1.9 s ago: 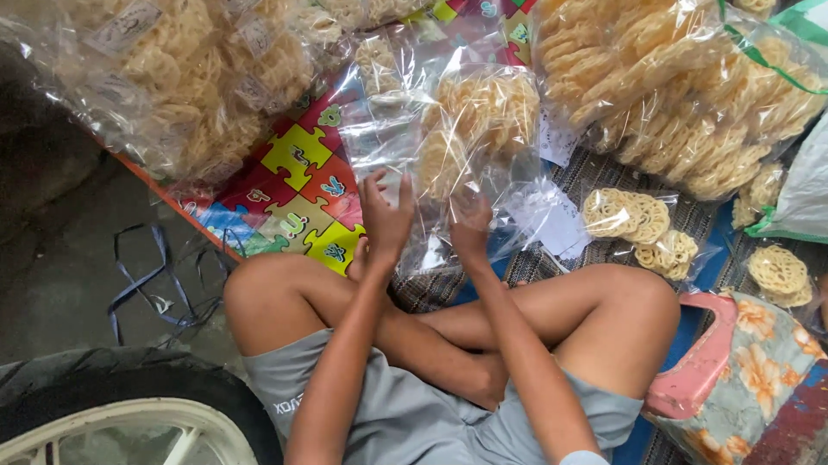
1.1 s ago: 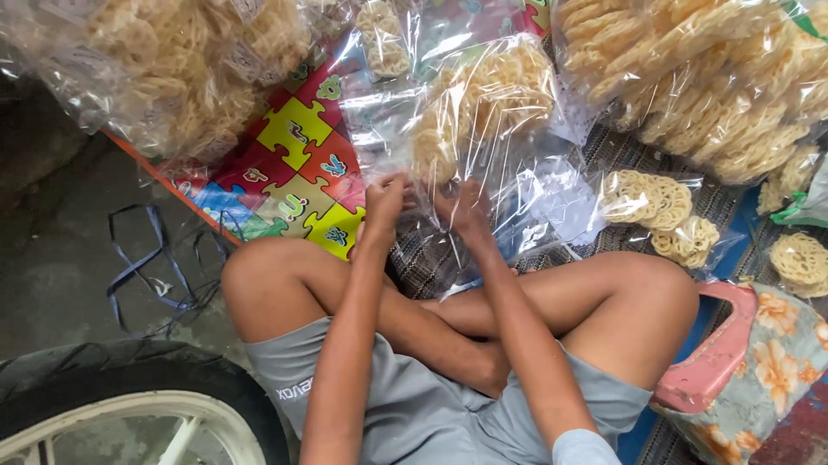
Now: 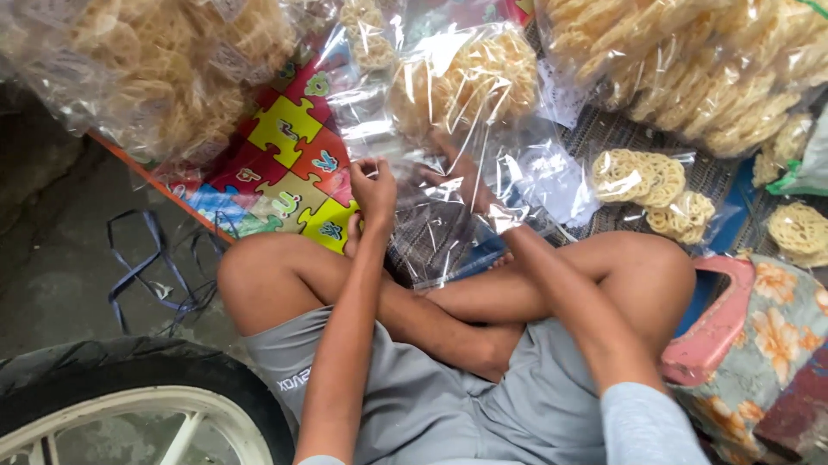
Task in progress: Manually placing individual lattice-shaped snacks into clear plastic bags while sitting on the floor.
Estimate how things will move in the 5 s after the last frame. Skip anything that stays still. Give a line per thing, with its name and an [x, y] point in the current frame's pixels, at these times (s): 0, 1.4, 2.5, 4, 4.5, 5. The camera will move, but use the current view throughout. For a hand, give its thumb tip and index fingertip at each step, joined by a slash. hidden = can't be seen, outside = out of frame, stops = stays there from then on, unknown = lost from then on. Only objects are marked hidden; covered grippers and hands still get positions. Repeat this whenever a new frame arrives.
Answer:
large clear plastic bag of snack packets: [463, 136] [476, 153] [483, 146] stops
small packet of lattice snacks: [638, 177] [714, 164] [386, 188] [456, 209] stops
left hand: [380, 160]/[374, 164] [403, 169]/[370, 157] [353, 204]/[368, 176] [457, 245]/[447, 206] [458, 237]/[443, 189] [461, 239]/[445, 191]
right hand: [415, 178]/[429, 136] [731, 162]/[767, 164] [490, 210]/[475, 195] [470, 245]/[465, 210] [467, 240]/[465, 204] [468, 242]/[466, 203]

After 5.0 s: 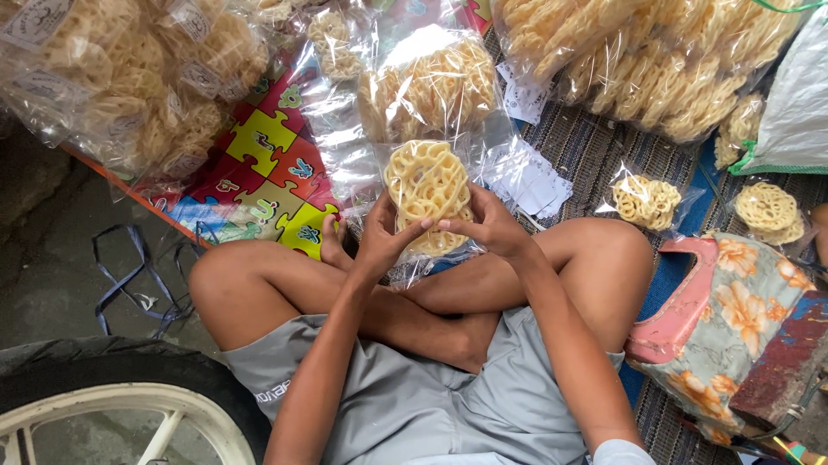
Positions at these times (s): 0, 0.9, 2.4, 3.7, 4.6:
small packet of lattice snacks: [428, 195] [425, 187] [445, 184] [435, 192] [437, 189]
left hand: [434, 226]/[417, 182] [430, 217]/[413, 183] [375, 184]/[400, 185] [407, 188]/[409, 197] [401, 187]/[406, 191]
right hand: [442, 229]/[438, 193] [437, 220]/[436, 186] [468, 199]/[463, 183] [455, 210]/[455, 195] [456, 205]/[457, 185]

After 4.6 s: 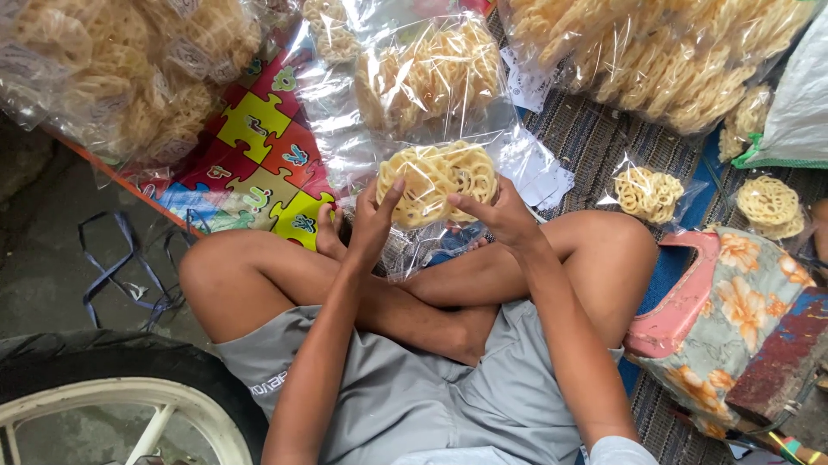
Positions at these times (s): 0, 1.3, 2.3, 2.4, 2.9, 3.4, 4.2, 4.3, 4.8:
small packet of lattice snacks: [436, 182] [434, 184] [424, 157] [426, 157] [422, 192] [423, 184] [436, 185] [432, 178] [439, 199]
left hand: [399, 180]/[405, 184] [405, 186]/[405, 179] [395, 177]/[390, 165] [394, 177]/[386, 160] [335, 178]/[369, 146] [380, 188]/[371, 144] [414, 212]/[396, 156] [412, 210]/[394, 172] [402, 204]/[402, 193]
right hand: [456, 199]/[457, 178] [452, 198]/[455, 181] [472, 178]/[464, 163] [472, 178]/[467, 158] [481, 197]/[459, 180] [497, 170]/[489, 139] [505, 157]/[469, 160] [524, 148]/[473, 165] [471, 220]/[465, 154]

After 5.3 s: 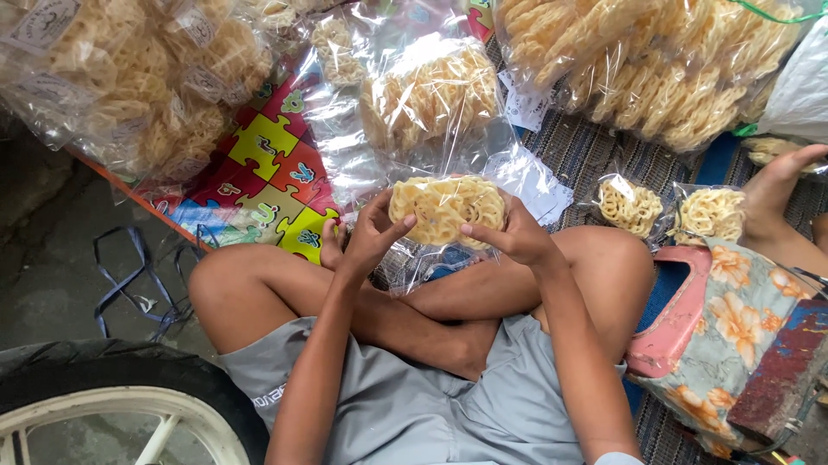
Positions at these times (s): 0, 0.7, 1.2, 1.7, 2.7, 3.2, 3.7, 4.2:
large clear plastic bag of snack packets: [435, 139] [435, 139] [435, 139] [435, 139] [435, 139] [435, 146] [460, 154] [437, 155]
small packet of lattice snacks: [446, 209] [447, 209] [444, 207] [442, 206] [458, 177] [419, 201] [420, 191] [393, 196]
left hand: [419, 220]/[416, 198] [419, 219]/[417, 194] [423, 220]/[417, 193] [417, 208]/[414, 192] [422, 219]/[432, 197] [392, 172]/[381, 150] [375, 138]/[380, 141] [368, 136]/[358, 151]
right hand: [467, 236]/[460, 198] [470, 233]/[463, 200] [466, 234]/[462, 202] [464, 223]/[463, 204] [464, 209]/[477, 178] [430, 229]/[435, 216] [431, 218]/[438, 205] [396, 228]/[416, 224]

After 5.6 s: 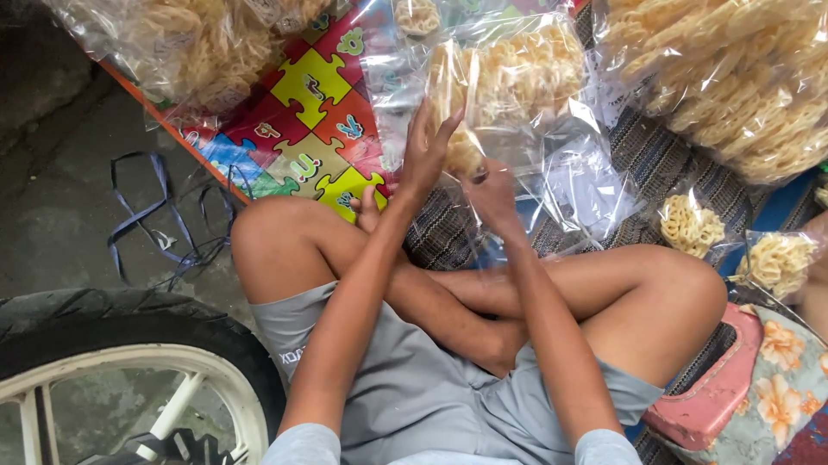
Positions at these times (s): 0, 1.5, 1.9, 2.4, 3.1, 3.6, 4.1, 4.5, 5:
large clear plastic bag of snack packets: [517, 132] [497, 137] [497, 142] [518, 137] [512, 117] stops
small packet of lattice snacks: [455, 133] [428, 93] hidden hidden hidden hidden hidden hidden hidden
small packet of lattice snacks: [691, 225] [691, 225] [691, 225] [731, 199] [515, 191] [509, 184] [511, 194] [506, 189] [509, 187]
left hand: [462, 111]/[426, 95] [428, 110]/[395, 99] [430, 111]/[406, 98] [432, 112]/[414, 100] [501, 234]/[493, 172] [506, 221]/[496, 166] [507, 228]/[495, 178] [487, 219]/[490, 168] [491, 218]/[491, 173]
right hand: [446, 173]/[462, 177] [439, 175]/[443, 137] [656, 223]/[655, 202] [713, 204]/[759, 195] [563, 203]/[526, 176] [516, 220]/[522, 170] [524, 236]/[530, 171] [514, 231]/[521, 179] [529, 220]/[526, 175]

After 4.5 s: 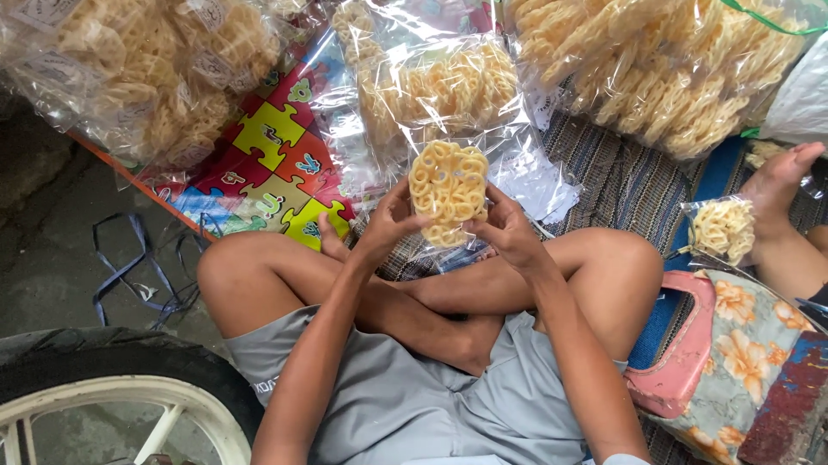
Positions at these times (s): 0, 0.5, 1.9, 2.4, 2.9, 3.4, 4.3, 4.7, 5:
small packet of lattice snacks: [448, 191] [452, 189] [427, 169] [445, 190] [450, 199] [436, 191] stops
left hand: [433, 220]/[433, 175] [440, 219]/[436, 180] [434, 199]/[410, 179] [416, 191]/[411, 177] [408, 179]/[412, 181] [402, 180]/[403, 171] [391, 176]/[389, 163] [404, 179]/[399, 155] [391, 178]/[394, 164]
right hand: [467, 230]/[466, 182] [478, 217]/[471, 178] [465, 223]/[444, 188] [475, 205]/[470, 199] [475, 198]/[476, 211] [479, 200]/[472, 187] [506, 199]/[508, 159] [502, 199]/[517, 155] [561, 178]/[573, 150]

